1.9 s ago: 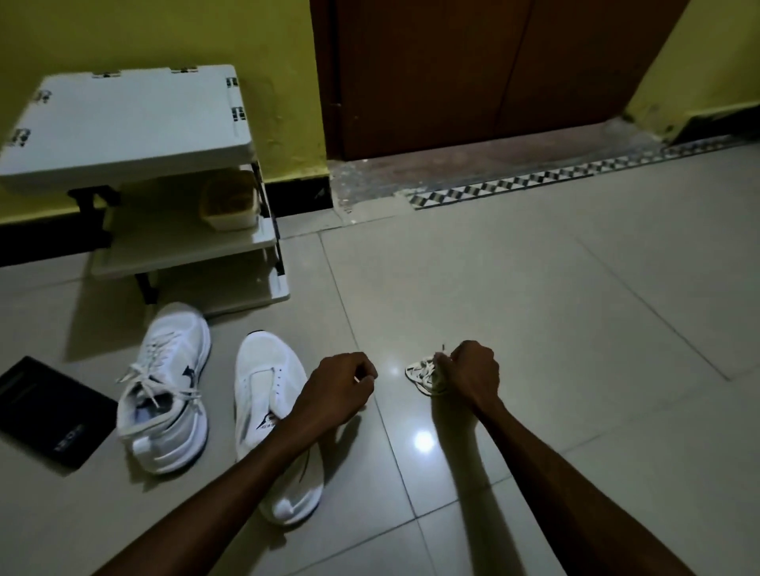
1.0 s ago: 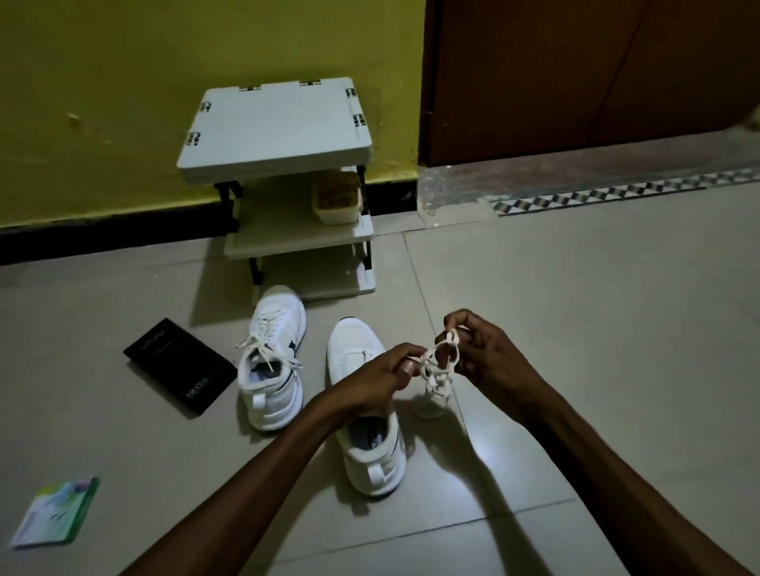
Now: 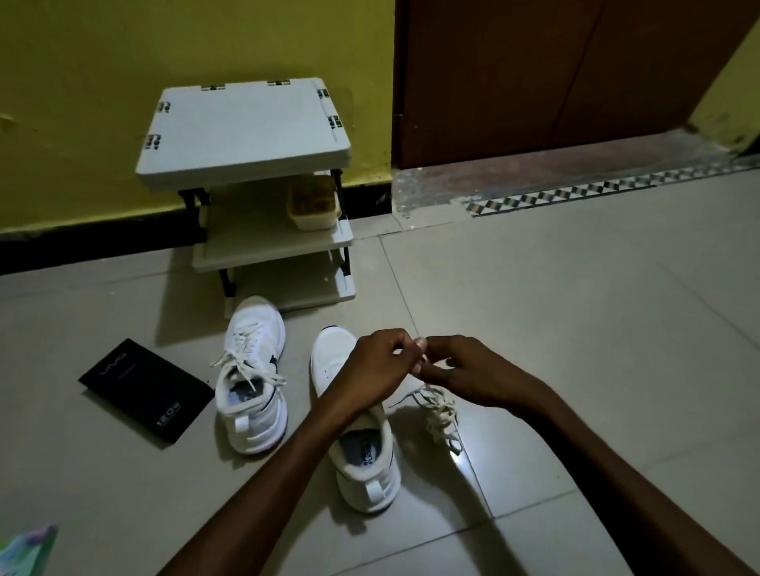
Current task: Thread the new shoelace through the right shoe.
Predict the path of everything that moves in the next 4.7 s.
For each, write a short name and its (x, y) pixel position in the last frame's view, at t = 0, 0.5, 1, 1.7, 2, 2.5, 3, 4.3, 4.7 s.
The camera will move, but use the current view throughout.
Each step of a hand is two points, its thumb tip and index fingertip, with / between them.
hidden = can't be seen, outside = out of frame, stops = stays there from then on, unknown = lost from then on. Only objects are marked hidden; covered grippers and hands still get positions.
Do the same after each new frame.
white shoelace: (439, 413) (435, 408) (439, 421) (432, 367) (432, 412) (405, 353) (434, 408) (429, 386) (353, 337)
left hand: (421, 334)/(419, 361) (384, 344)/(395, 360) (393, 349)/(400, 360) (303, 321)/(310, 320) (418, 367)/(414, 371) (290, 318)/(293, 321) (409, 363)/(407, 368) (412, 364)/(412, 367) (297, 320)/(299, 316)
right hand: (413, 366)/(407, 368) (419, 377)/(418, 353) (392, 360)/(401, 375) (471, 383)/(465, 394) (416, 360)/(428, 382) (471, 377)/(469, 390) (423, 360)/(438, 376) (424, 356)/(434, 377) (469, 378)/(473, 394)

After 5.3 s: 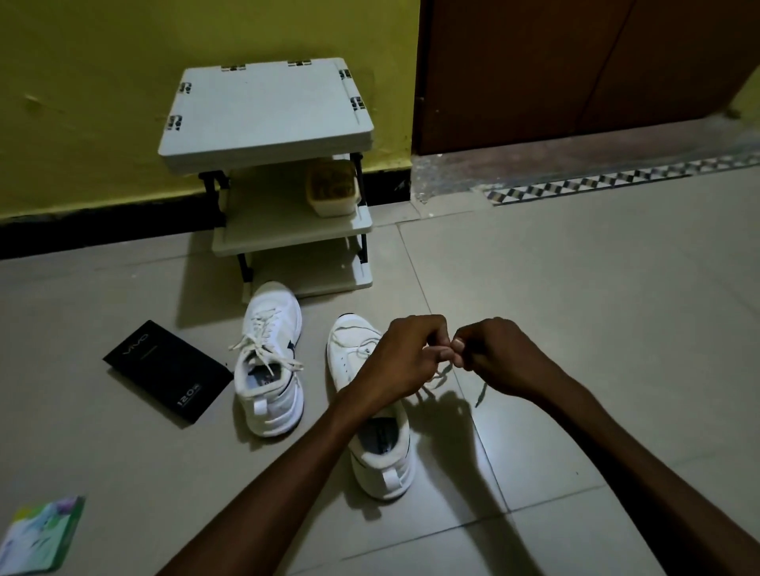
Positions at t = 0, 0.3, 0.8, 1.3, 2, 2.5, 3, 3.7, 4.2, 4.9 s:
white shoelace: (439, 375) (402, 354) (394, 347) (423, 361) (417, 370) (424, 373) (413, 329) (450, 388) (433, 391) (438, 374)
left hand: (444, 348)/(442, 354) (378, 328)/(389, 322) (389, 320)/(387, 325) (427, 321)/(425, 311) (427, 319)/(426, 320) (423, 317)/(425, 322) (369, 302)/(375, 296) (441, 360)/(437, 359) (416, 355)/(425, 355) (442, 365)/(438, 362)
right hand: (457, 344)/(465, 368) (478, 350)/(477, 370) (467, 308)/(459, 308) (432, 319)/(432, 322) (428, 334)/(429, 311) (423, 324)/(424, 355) (436, 332)/(436, 363) (472, 357)/(466, 377) (458, 358)/(450, 373) (476, 359)/(465, 374)

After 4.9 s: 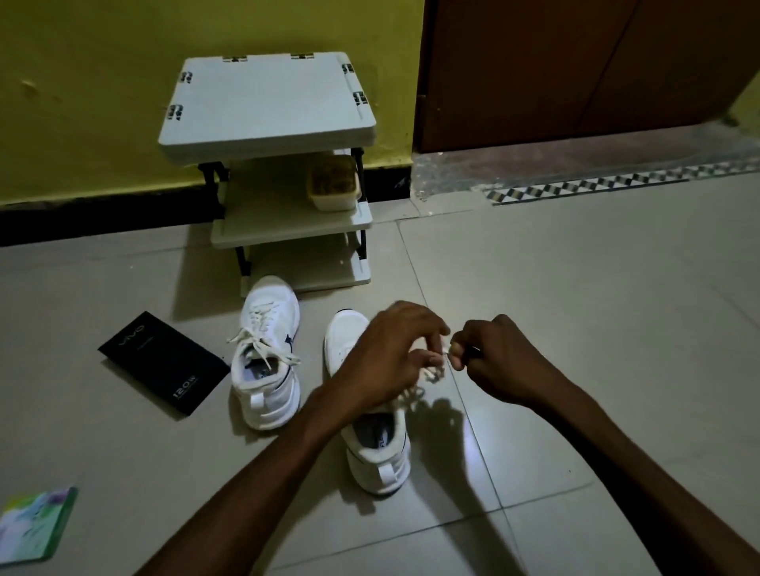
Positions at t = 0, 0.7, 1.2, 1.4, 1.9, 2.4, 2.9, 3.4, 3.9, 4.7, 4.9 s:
white shoelace: (435, 371) (420, 378) (431, 364) (450, 364) (414, 393) (457, 359) (458, 357) stops
left hand: (439, 361)/(435, 358) (416, 334)/(423, 335) (430, 326)/(428, 326) (442, 323)/(439, 325) (360, 375)/(344, 354) (341, 369)/(345, 355) (334, 372)/(341, 356) (342, 356)/(341, 352) (328, 365)/(340, 360) stops
right hand: (473, 357)/(462, 371) (452, 336)/(470, 369) (514, 375)/(524, 367) (448, 364)/(451, 333) (387, 354)/(393, 353) (355, 353)/(354, 357) (351, 356)/(350, 357) (349, 356)/(354, 367) (352, 355)/(352, 358) (352, 376)/(347, 345) (352, 377)/(349, 351)

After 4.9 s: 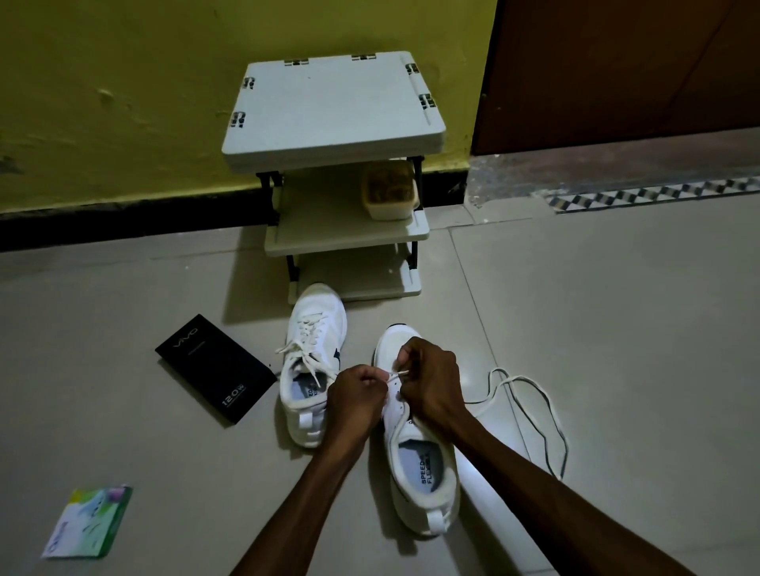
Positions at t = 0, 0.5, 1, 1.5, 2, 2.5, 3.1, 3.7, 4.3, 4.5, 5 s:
white shoelace: (522, 382) (524, 383) (530, 383) (531, 383) (528, 384) (370, 307) (496, 407) (395, 360) (414, 345) (385, 336) (372, 291)
left hand: (376, 386)/(390, 382) (379, 384)/(392, 383) (377, 389)/(392, 383) (388, 367)/(389, 370) (380, 370)/(386, 377) (318, 152)/(331, 151) (393, 366)/(380, 368) (369, 306)/(354, 310) (395, 323)/(402, 330) (324, 278)/(330, 277) (386, 318)/(390, 326)
right hand: (402, 399)/(400, 372) (404, 381)/(398, 375) (396, 383)/(413, 373) (406, 378)/(413, 378) (399, 380)/(404, 391) (404, 400)/(414, 407) (396, 393)/(412, 416) (417, 387)/(420, 401) (416, 365)/(422, 348) (453, 373)/(454, 383) (392, 286)/(378, 242)

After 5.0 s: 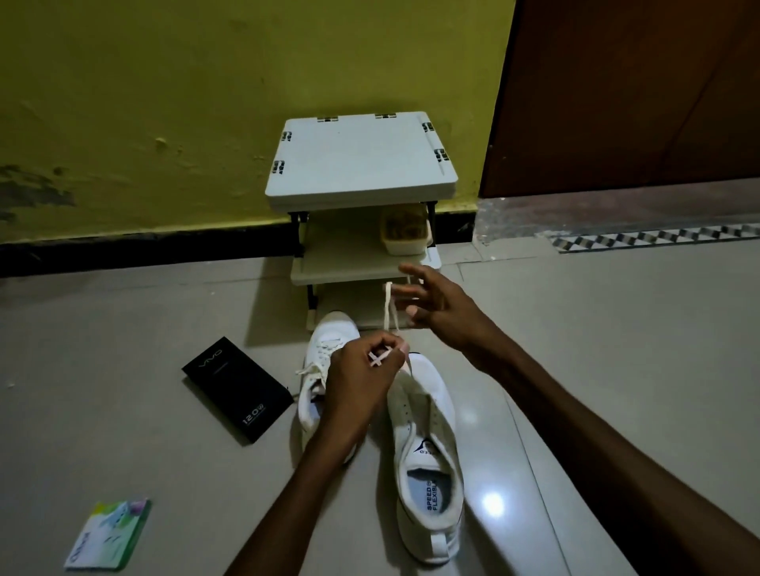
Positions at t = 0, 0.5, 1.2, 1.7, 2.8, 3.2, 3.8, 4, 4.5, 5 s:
white shoelace: (391, 318) (382, 362) (383, 366) (383, 369) (382, 369) (381, 370) (381, 369) (380, 369) (456, 361) (434, 371)
left hand: (403, 343)/(407, 350) (415, 395)/(421, 399) (422, 397)/(427, 401) (423, 389)/(427, 394) (420, 395)/(425, 392) (430, 392)/(413, 353) (429, 401)/(411, 361) (425, 403)/(397, 359) (428, 399)/(432, 361) (425, 370)/(448, 338)
right hand: (408, 314)/(396, 274) (423, 432)/(437, 413) (467, 423)/(438, 409) (459, 422)/(435, 405) (446, 420)/(431, 404) (453, 429)/(432, 409) (439, 405)/(437, 402) (430, 398)/(434, 399) (463, 275)/(454, 286) (430, 394)/(444, 404)

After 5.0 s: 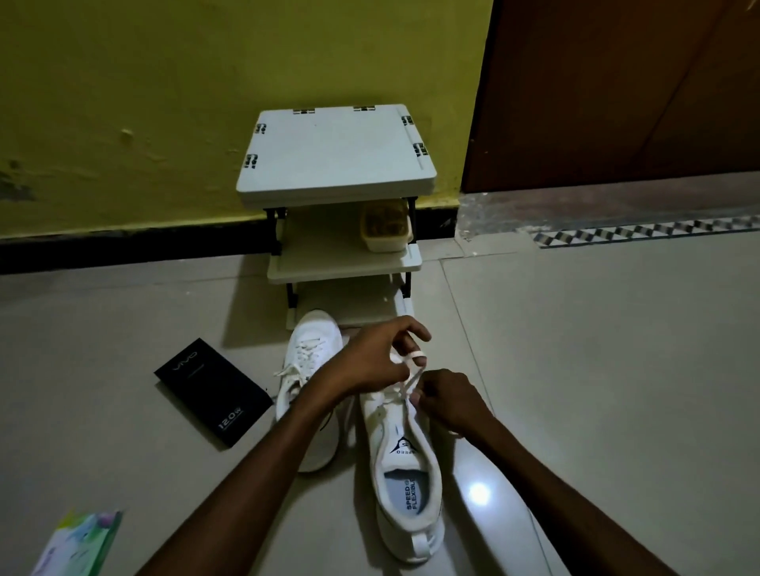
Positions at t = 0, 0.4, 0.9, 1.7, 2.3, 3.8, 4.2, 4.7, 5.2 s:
white shoelace: (414, 371) (426, 397) (407, 348) (392, 297) (356, 137) (398, 380) (403, 377) (409, 375) (401, 364)
white unlaced sneaker: (401, 451) (404, 453) (403, 454) (393, 474) (393, 474) (404, 454) stops
left hand: (405, 370)/(428, 337) (400, 418)/(395, 349) (406, 394)/(386, 354) (386, 216)/(399, 232) (343, 38)/outside (381, 370)/(382, 380) (391, 372)/(392, 378) (389, 382)/(391, 384) (382, 371)/(394, 368)
right hand: (411, 393)/(425, 403) (423, 379)/(416, 387) (413, 277)/(406, 292) (401, 201)/(386, 188) outside (405, 391)/(416, 409) (402, 384)/(408, 394) (425, 368)/(421, 371) (421, 364)/(419, 371)

